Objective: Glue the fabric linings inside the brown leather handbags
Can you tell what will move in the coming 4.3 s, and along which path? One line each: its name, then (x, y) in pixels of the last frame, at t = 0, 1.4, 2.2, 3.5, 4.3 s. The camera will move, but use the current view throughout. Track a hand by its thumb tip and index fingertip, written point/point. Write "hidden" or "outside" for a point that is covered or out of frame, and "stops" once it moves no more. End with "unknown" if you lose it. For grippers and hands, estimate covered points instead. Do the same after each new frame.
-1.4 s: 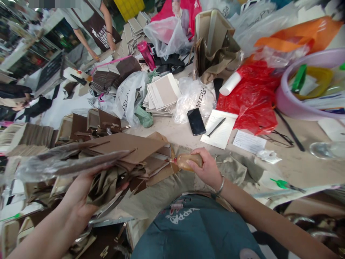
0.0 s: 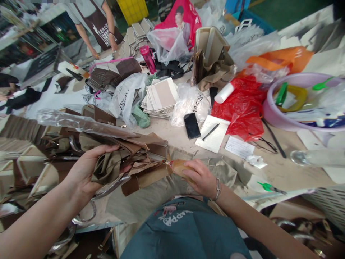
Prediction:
brown leather handbag with fabric lining: (124, 153) (128, 143) (128, 138) (138, 133) (143, 128)
amber glue squeeze bottle: (182, 168) (187, 161) (198, 146) (196, 140) (200, 134)
left hand: (117, 154)/(117, 150) (124, 140)/(128, 138) (126, 135)/(127, 131) (134, 125)/(135, 121) (141, 118)/(142, 116)
right hand: (187, 176)/(183, 174) (190, 168)/(190, 161) (200, 160)/(207, 151) (197, 147)/(203, 140) (202, 141)/(209, 132)

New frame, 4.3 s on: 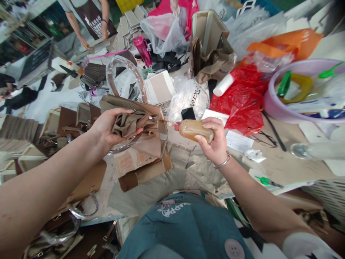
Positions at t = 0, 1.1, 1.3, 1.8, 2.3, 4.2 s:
brown leather handbag with fabric lining: (136, 124) (140, 123) (141, 124) (142, 127) (141, 128) (138, 133)
amber glue squeeze bottle: (194, 130) (192, 136) (191, 129) (188, 139) (186, 147) (183, 156)
left hand: (133, 115)/(134, 112) (138, 111)/(140, 109) (139, 112)/(140, 110) (141, 116)/(143, 114) (140, 117)/(143, 115) (137, 121)/(139, 120)
right hand: (196, 137)/(203, 128) (194, 138)/(198, 132) (194, 134)/(200, 127) (189, 143)/(194, 137) (187, 150)/(190, 144) (186, 156)/(189, 150)

